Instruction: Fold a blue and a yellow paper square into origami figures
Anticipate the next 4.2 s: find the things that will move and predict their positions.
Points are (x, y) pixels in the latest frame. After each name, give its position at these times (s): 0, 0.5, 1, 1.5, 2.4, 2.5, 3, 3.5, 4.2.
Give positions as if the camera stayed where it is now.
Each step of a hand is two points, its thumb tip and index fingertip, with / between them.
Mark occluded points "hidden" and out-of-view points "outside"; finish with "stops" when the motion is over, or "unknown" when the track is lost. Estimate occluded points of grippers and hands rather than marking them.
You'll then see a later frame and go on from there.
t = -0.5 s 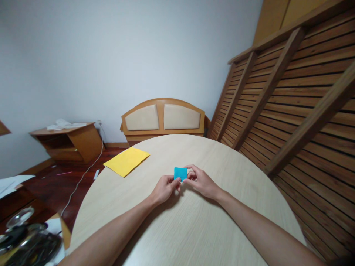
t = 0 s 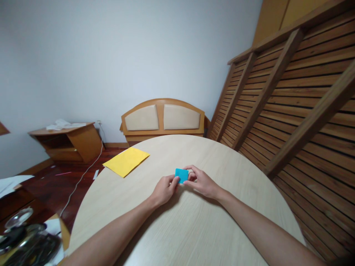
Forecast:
blue origami paper: (182, 175) (186, 184) (188, 190) (186, 185) (184, 185) (184, 185) (183, 185) (183, 186) (183, 181)
left hand: (180, 176)/(178, 189) (183, 184)/(179, 194) (185, 187)/(182, 193) (183, 183)/(184, 185) (181, 180)/(182, 182) (181, 180)/(182, 181) (181, 179)/(182, 181) (181, 180)/(181, 183) (177, 173)/(177, 176)
right hand: (183, 183)/(182, 172) (182, 184)/(182, 183) (183, 185)/(186, 188) (183, 183)/(182, 182) (184, 178)/(181, 179) (184, 178)/(181, 179) (184, 180)/(183, 182) (185, 181)/(183, 183) (187, 178)/(185, 179)

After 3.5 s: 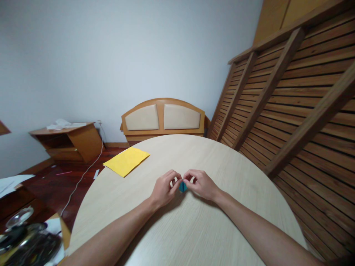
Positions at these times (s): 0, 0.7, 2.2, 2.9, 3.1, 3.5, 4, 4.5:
blue origami paper: (183, 186) (183, 181) (184, 185) (184, 185) (184, 183) (181, 179) stops
left hand: (181, 180)/(181, 183) (177, 173)/(177, 176) (181, 178)/(181, 180) (180, 177)/(181, 180) (178, 175)/(178, 178) (173, 171)/(174, 174) (180, 178)/(179, 170) (182, 181)/(181, 175)

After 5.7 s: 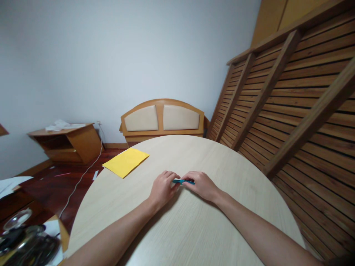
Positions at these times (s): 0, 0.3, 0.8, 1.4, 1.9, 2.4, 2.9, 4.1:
left hand: (177, 183)/(180, 181) (178, 183)/(180, 183) (178, 180)/(178, 181) (179, 180)/(178, 178) (181, 183)/(180, 187) (185, 185)/(183, 191) (185, 180)/(183, 191) (175, 179)/(177, 174)
right hand: (183, 183)/(180, 183) (184, 183)/(180, 181) (186, 180)/(184, 173) (182, 180)/(184, 172) (181, 180)/(185, 177) (181, 179)/(183, 181) (184, 175)/(188, 182) (193, 177)/(189, 179)

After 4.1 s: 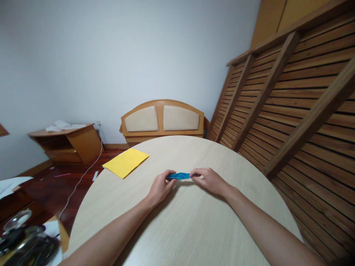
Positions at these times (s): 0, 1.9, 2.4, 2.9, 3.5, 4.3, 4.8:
blue origami paper: (179, 176) (220, 151) stops
yellow paper square: (126, 163) (126, 163) (126, 163) (126, 163) (126, 161) (139, 161) (178, 177)
left hand: (176, 180)/(177, 175) (177, 184)/(177, 177) (177, 184)/(178, 178) (175, 186)/(177, 178) (146, 167)/(146, 166) (154, 169)/(153, 161) (185, 193)/(190, 187)
right hand: (193, 178)/(189, 179) (224, 158)/(224, 153) (206, 160)/(204, 156) (183, 184)/(180, 175) unknown

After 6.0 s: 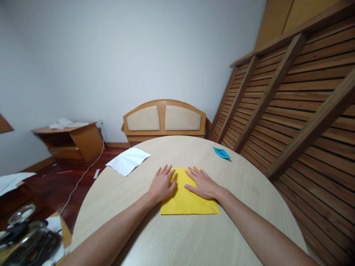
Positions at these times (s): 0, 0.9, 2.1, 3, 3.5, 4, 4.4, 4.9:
yellow paper square: (186, 190) (186, 189) (178, 178) (181, 174) (182, 175) (183, 171) (183, 171) (184, 167)
left hand: (176, 182)/(176, 172) (177, 183)/(174, 172) (174, 182)/(175, 174) (176, 188)/(176, 189) (165, 190)/(172, 185) (168, 174)/(167, 179) (169, 175)/(167, 166) (167, 174)/(165, 166)
right hand: (184, 186)/(185, 171) (181, 193)/(178, 178) (187, 204)/(182, 182) (192, 195)/(186, 179) (204, 187)/(194, 179) (200, 176)/(194, 175) (200, 170)/(197, 172) (201, 167)/(200, 170)

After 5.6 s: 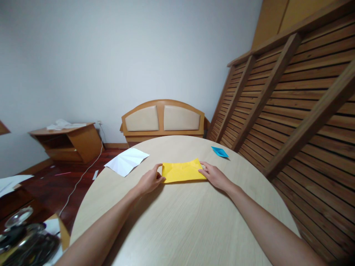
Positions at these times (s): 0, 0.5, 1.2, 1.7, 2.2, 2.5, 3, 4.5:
yellow paper square: (183, 172) (179, 178) (184, 182) (187, 184) (187, 182) (187, 182) (183, 179) (179, 178)
left hand: (165, 178)/(163, 166) (169, 176)/(168, 176) (181, 194)/(185, 183) (185, 199)/(186, 183) (186, 198)/(184, 179) (184, 196)/(183, 180) (181, 188)/(181, 181) (177, 189)/(180, 180)
right hand: (199, 170)/(196, 163) (187, 180)/(184, 171) (186, 179)/(186, 170) (192, 178)/(193, 168) (181, 185)/(179, 174) (192, 178)/(193, 168) (185, 186)/(181, 177) (189, 186)/(186, 188)

